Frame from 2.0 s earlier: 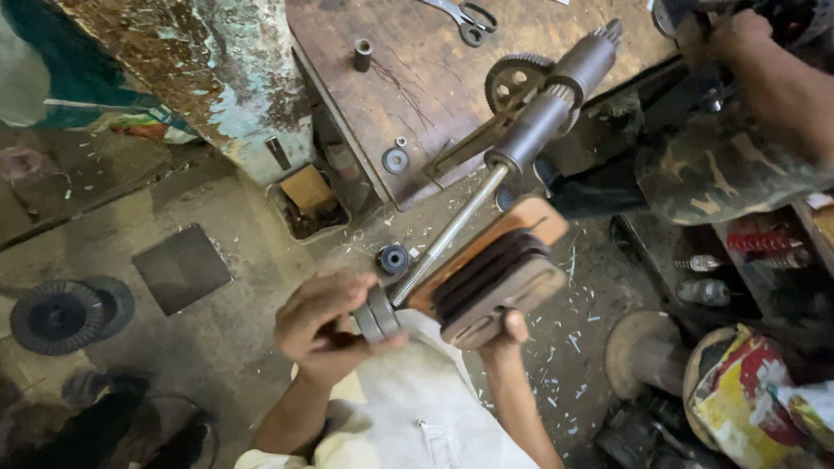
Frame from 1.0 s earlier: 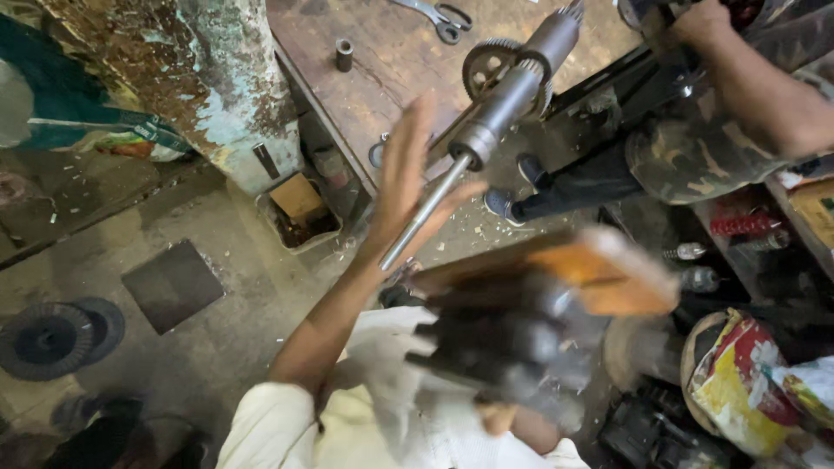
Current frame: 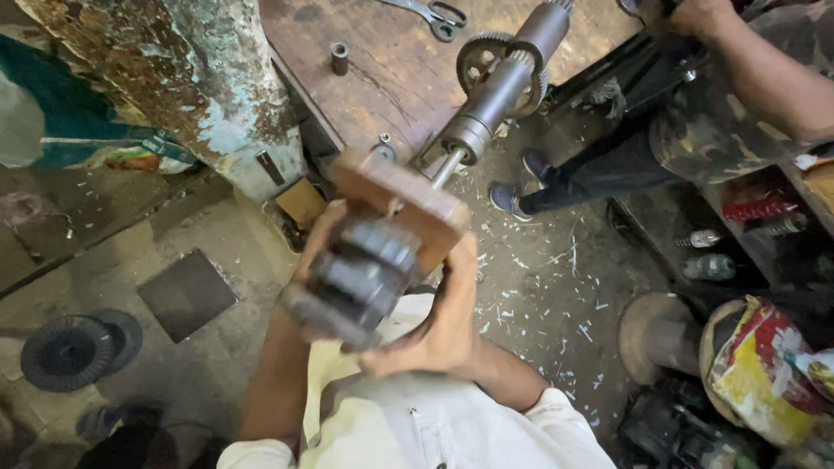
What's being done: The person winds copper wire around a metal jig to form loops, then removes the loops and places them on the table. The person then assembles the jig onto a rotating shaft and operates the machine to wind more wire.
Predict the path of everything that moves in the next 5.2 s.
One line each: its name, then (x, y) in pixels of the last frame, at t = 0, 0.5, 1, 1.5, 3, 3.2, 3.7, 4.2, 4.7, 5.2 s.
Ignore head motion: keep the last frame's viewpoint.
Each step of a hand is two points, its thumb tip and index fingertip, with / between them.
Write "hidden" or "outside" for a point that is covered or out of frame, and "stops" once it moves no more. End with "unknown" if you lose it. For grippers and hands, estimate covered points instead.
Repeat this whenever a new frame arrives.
stepped coil jig with wooden backplate: (371, 254) (445, 176) (405, 209) (331, 254) (384, 201) (384, 201) (402, 184) (427, 172) stops
dark metal washer disc: (382, 152) hidden hidden hidden hidden hidden hidden (368, 271) stops
small steel hex nut: (384, 137) hidden hidden hidden hidden hidden hidden (312, 321) (351, 331) (348, 362)
left hand: (341, 271)/(367, 198) (369, 265)/(403, 144) (392, 242)/(384, 163) (393, 242)/(348, 211) (339, 278)/(290, 250) (349, 225)/(322, 206) (344, 184)/(332, 172) (312, 305)/(296, 293) (352, 310)/(342, 306) (312, 369)/(300, 308)
right hand: (345, 352)/(431, 213) (402, 274)/(502, 170) (407, 308)/(484, 174) (423, 323)/(512, 182) (384, 298)/(443, 170) (381, 301)/(455, 163) (375, 295)/(452, 170) (385, 287)/(468, 169) (382, 278)/(464, 165) (383, 286)/(463, 172)

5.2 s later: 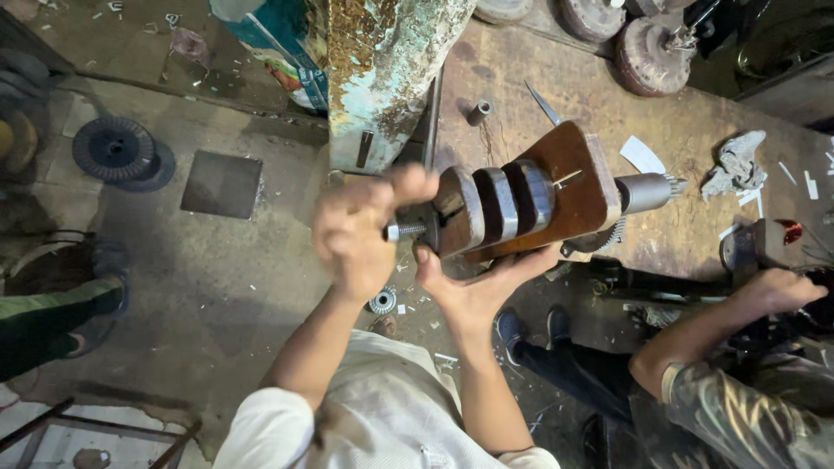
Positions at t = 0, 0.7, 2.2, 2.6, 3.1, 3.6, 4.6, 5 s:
stepped coil jig with wooden backplate: (524, 199) (507, 199) (520, 191) (499, 194) (498, 176) (474, 190) (399, 227) (407, 192)
small steel hex nut: (392, 232) (394, 236) (426, 239) (417, 229) (408, 209) hidden hidden hidden
winding machine hand crank with gear: (599, 238) (599, 238) (599, 238) (599, 238) (599, 238) (599, 238) (654, 272) (695, 264)
left hand: (341, 237)/(374, 192) (359, 279)/(378, 280) (386, 262)/(404, 265) (415, 235)/(410, 216) (413, 216)/(408, 209) (419, 227)/(419, 175) (343, 266)/(338, 207) (348, 206)/(366, 188)
right hand: (421, 251)/(550, 228) (417, 253)/(546, 222) (427, 249)/(556, 215) (425, 257)/(546, 208) (438, 248)/(568, 204) (454, 284)/(572, 235) (759, 280)/(727, 299) (821, 259)/(781, 277)

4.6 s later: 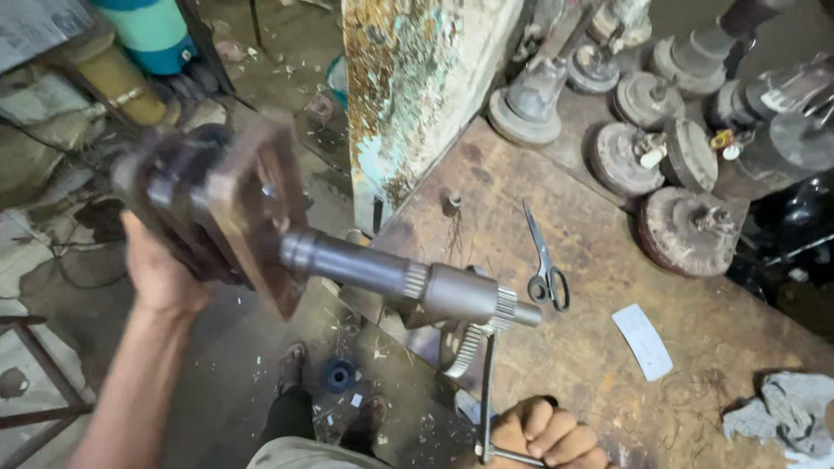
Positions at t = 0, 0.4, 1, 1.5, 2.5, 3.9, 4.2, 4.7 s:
stepped coil jig with wooden backplate: (222, 208) (269, 203) (214, 223) (226, 227) (254, 169) (240, 214) stops
winding machine hand crank with gear: (485, 391) (492, 379) (455, 340) (468, 329) (473, 296) (465, 326) stops
thin copper wire: hidden hidden hidden hidden hidden (347, 355) (319, 372) (246, 329)
left hand: (123, 194)/(178, 171) (197, 178)/(245, 184) (198, 170)/(229, 126) (173, 161)/(254, 135) (201, 152)/(258, 138) (297, 372)/(304, 363) (303, 369)/(316, 365) (137, 270)/(138, 269)
right hand: (606, 468)/(556, 468) (642, 457)/(590, 456) (538, 276)/(520, 280) (439, 337)/(468, 322) (448, 286)/(466, 281) (376, 360)/(376, 359) (325, 384)/(328, 384) (287, 367)/(291, 366)

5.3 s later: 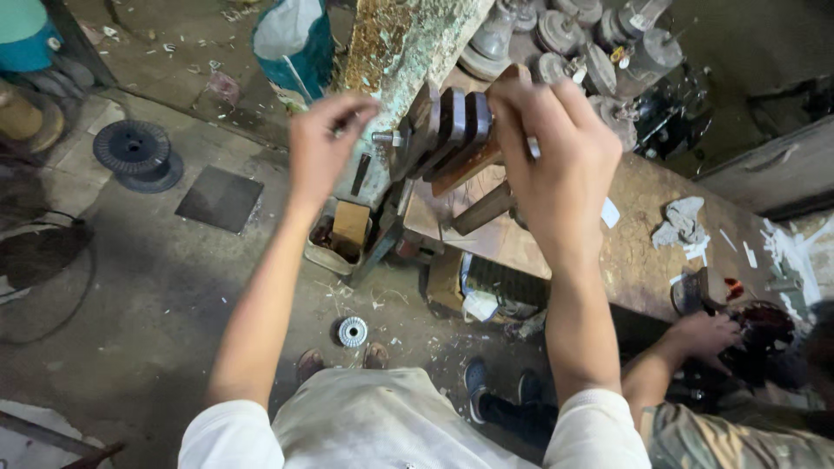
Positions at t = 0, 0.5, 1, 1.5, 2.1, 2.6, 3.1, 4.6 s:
stepped coil jig with wooden backplate: (450, 133) (497, 83) (458, 107) (443, 108) (451, 131) stops
winding machine hand crank with gear: (549, 243) (549, 243) (549, 243) (549, 243) (549, 243) (520, 219) (571, 200) (538, 203)
thin copper wire: (424, 102) (414, 86) (411, 55) (430, 81) (397, 276) (386, 265) (377, 255) (395, 131)
left hand: (371, 122)/(373, 109) (405, 95)/(407, 80) (400, 109)/(393, 66) (394, 76)/(394, 76) (380, 237)/(398, 232) (368, 275)/(374, 277) (373, 275)/(377, 279) (367, 288)/(371, 292)
right hand: (498, 113)/(505, 104) (420, 124)/(428, 111) (429, 18)/(444, 2) (466, 130)/(474, 117) (413, 309)/(404, 302) (512, 241)/(515, 231) (632, 201)/(630, 191) (607, 212)/(598, 198)

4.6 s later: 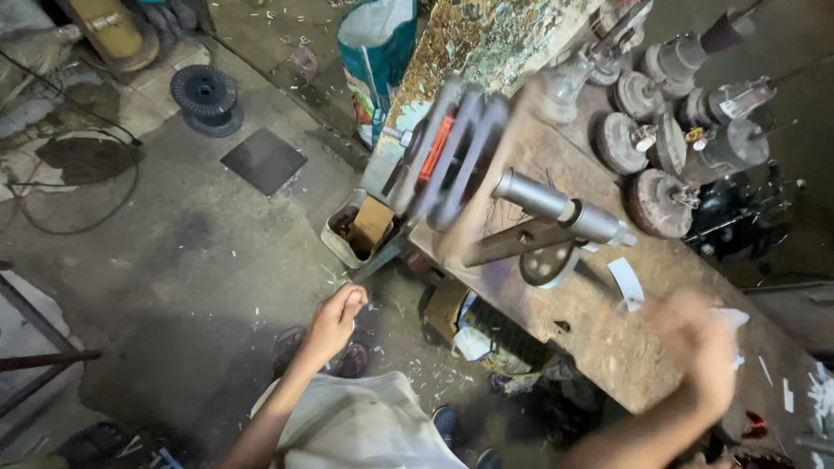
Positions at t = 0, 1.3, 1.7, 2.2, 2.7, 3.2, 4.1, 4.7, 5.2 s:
winding machine hand crank with gear: (560, 264) (572, 257) (570, 278) (581, 257) (568, 260) (563, 263) (563, 265) (577, 275) (558, 270)
thin copper wire: (435, 150) (436, 144) (438, 148) (442, 142) (439, 156) (448, 153) (448, 148) (455, 154) (440, 157)
right hand: (629, 298)/(625, 280) (629, 298)/(622, 285) (602, 319)/(595, 300) (631, 294)/(630, 278) (626, 254)/(626, 240) (608, 232)/(611, 227) (581, 263)/(579, 252) (600, 308)/(602, 289) (608, 254)/(614, 239)

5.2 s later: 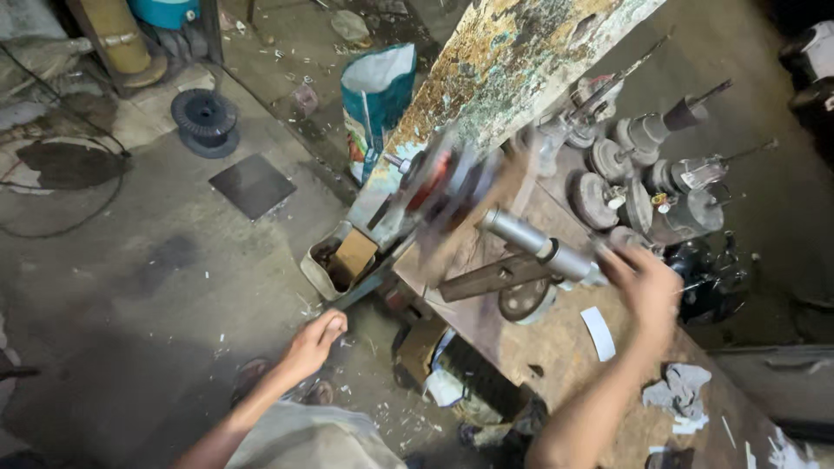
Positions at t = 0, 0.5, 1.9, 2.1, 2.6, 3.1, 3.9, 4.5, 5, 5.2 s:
stepped coil jig with wooden backplate: (453, 193) (453, 193) (453, 193) (453, 193) (453, 193) (453, 193) (488, 161) (485, 170) (475, 201) (475, 201)
winding machine hand crank with gear: (534, 297) (539, 292) (524, 310) (521, 303) (529, 294) (572, 272) (572, 272) (572, 272) (572, 272) (565, 311)
thin copper wire: (430, 182) (446, 176) (427, 195) (425, 181) (425, 178) (433, 166) (462, 161) (473, 149) (441, 182) (448, 181)
left hand: (341, 319)/(343, 323) (340, 315)/(342, 321) (342, 304)/(344, 310) (342, 302)/(345, 308) (337, 316)/(344, 317) (333, 329)/(347, 328) (436, 207)/(446, 169) (429, 207)/(437, 172) (393, 304)/(408, 303) (394, 305)/(402, 309)
right hand: (581, 287)/(587, 273) (542, 296)/(544, 287) (521, 304)/(526, 292) (506, 344)/(508, 340) (505, 319)/(506, 315) (511, 324)/(515, 315) (701, 49)/(676, 94) (517, 301)/(502, 258) (476, 361)/(468, 352) (558, 318)/(563, 301)

